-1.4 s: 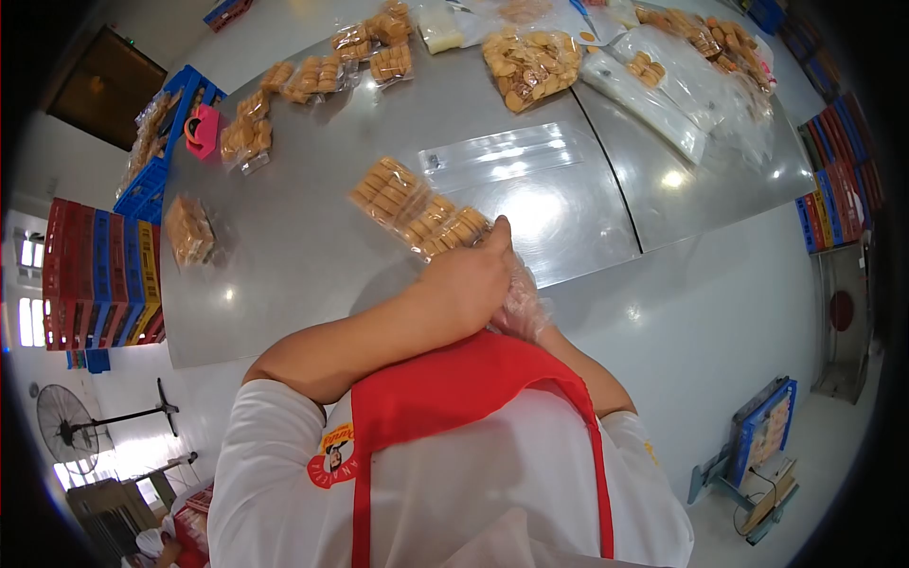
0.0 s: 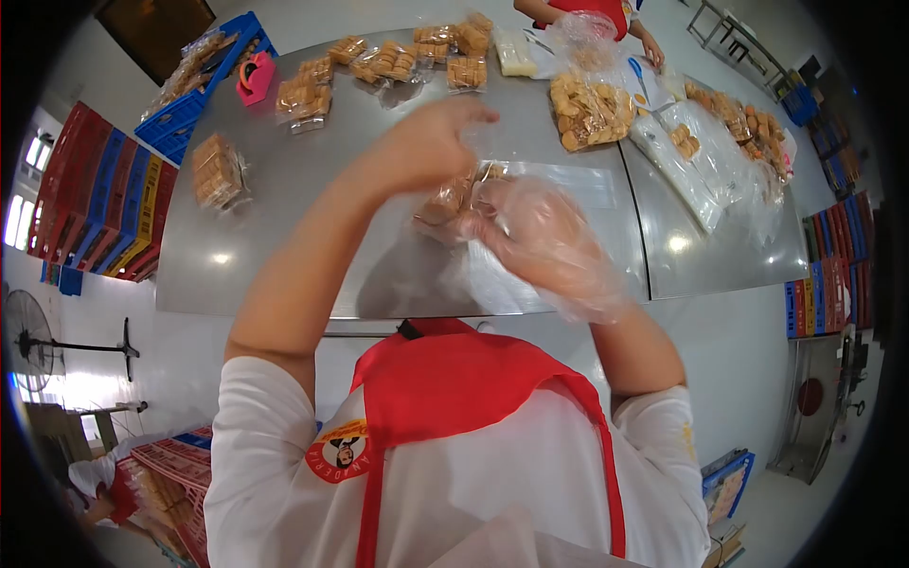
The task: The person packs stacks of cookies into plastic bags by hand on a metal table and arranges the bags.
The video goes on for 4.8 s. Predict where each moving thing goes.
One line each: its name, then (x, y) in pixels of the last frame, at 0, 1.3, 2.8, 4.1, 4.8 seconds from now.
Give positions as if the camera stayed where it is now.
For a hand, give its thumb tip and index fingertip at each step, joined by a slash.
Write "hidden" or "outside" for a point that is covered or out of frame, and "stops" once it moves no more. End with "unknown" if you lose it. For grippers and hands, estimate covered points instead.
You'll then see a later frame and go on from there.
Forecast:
clear bag packed with cookie stacks: (462, 196) (435, 214) (198, 176) stops
left hand: (462, 156)/(485, 112) (438, 260)/(383, 185) (191, 138)/(185, 112) (553, 203)/(549, 168) (551, 199)/(549, 175)
right hand: (487, 216)/(485, 208) (462, 191)/(447, 181) (572, 239)/(561, 239) (617, 195)/(617, 200) (656, 225)/(667, 218)

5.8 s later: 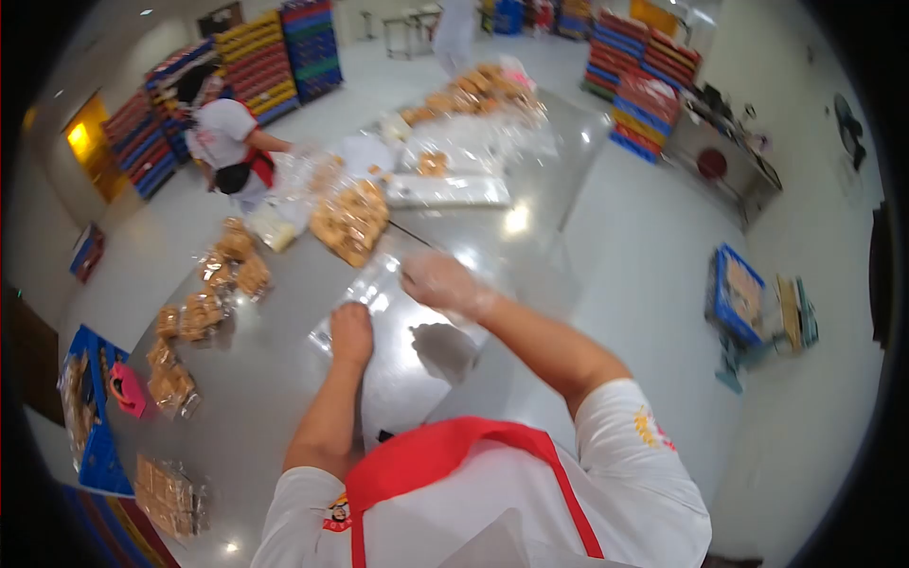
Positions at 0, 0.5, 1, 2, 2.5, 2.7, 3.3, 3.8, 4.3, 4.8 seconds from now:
left hand: (363, 315)/(364, 314) (363, 315)/(360, 317) (359, 308)/(353, 307) (358, 313)/(360, 308) (362, 312)/(365, 291) (362, 314)/(365, 294) (364, 316)/(363, 306) stops
right hand: (404, 280)/(413, 279) (421, 311)/(425, 289) (421, 309)/(425, 290) (422, 308)/(425, 291) (423, 308)/(425, 290) (422, 308)/(425, 289) (422, 307)/(426, 290) (423, 308)/(427, 292) (421, 310)/(421, 288) (420, 309)/(419, 289)

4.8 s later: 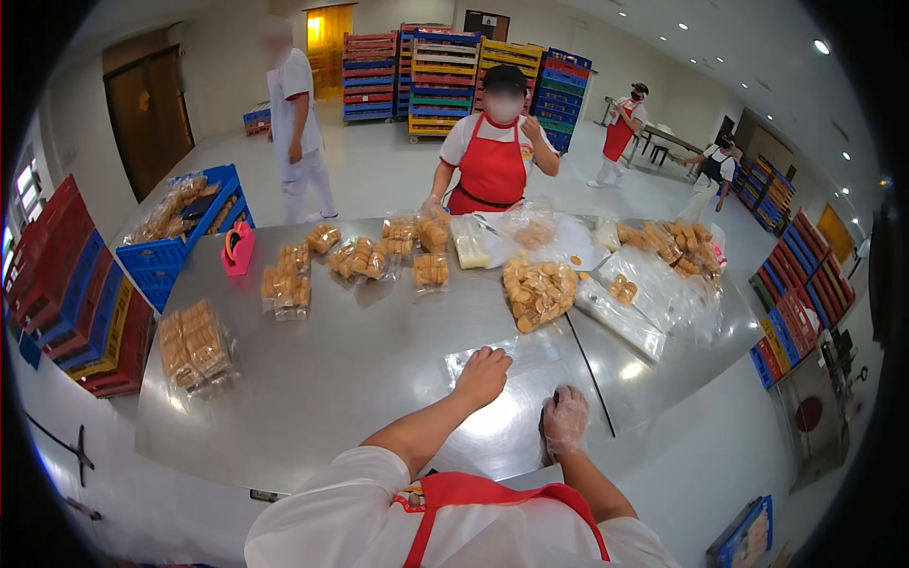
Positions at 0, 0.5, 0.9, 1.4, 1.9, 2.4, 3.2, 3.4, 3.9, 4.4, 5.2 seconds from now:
empty clear plastic bag: (504, 354) (504, 354) (504, 354) (504, 354) (504, 354) (504, 354) (504, 354) (504, 354) (504, 354) (498, 360) (484, 398)
left hand: (500, 374)/(506, 364) (500, 373)/(507, 364) (500, 374)/(506, 364) (500, 373)/(507, 364) (501, 373)/(515, 354) (501, 372)/(516, 353) (500, 373)/(514, 353) (499, 373)/(514, 353) (508, 376)/(514, 351) (503, 368)/(506, 349) (493, 382)/(487, 386)
right hand: (550, 401)/(560, 386) (550, 402)/(560, 388) (549, 402)/(560, 388) (551, 401)/(561, 389) (551, 401)/(561, 389) (551, 401)/(563, 386) (551, 402)/(562, 386) (550, 402)/(561, 388) (523, 385)/(535, 368) (536, 343)/(533, 344) (503, 368)/(503, 373)

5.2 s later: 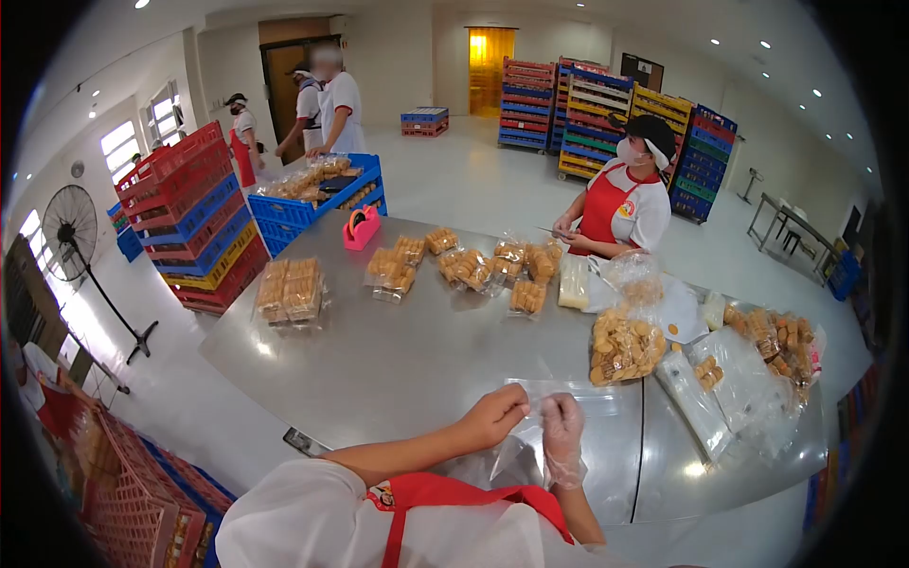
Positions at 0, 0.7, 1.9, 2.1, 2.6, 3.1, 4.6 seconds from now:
empty clear plastic bag: (525, 430) (348, 409) (403, 405) (412, 409) (405, 399) (406, 394) (371, 389)
left hand: (526, 409)/(521, 411) (351, 372)/(357, 389) (359, 400)/(371, 396) (363, 409)/(391, 409) (377, 418)/(399, 388) (364, 411)/(390, 380) (397, 419)/(407, 395)
right hand: (545, 402)/(543, 407) (329, 388)/(336, 400) (436, 399)/(433, 400) (444, 401)/(442, 403) (379, 410)/(355, 393) (411, 427)/(404, 419) (377, 405)/(371, 375)

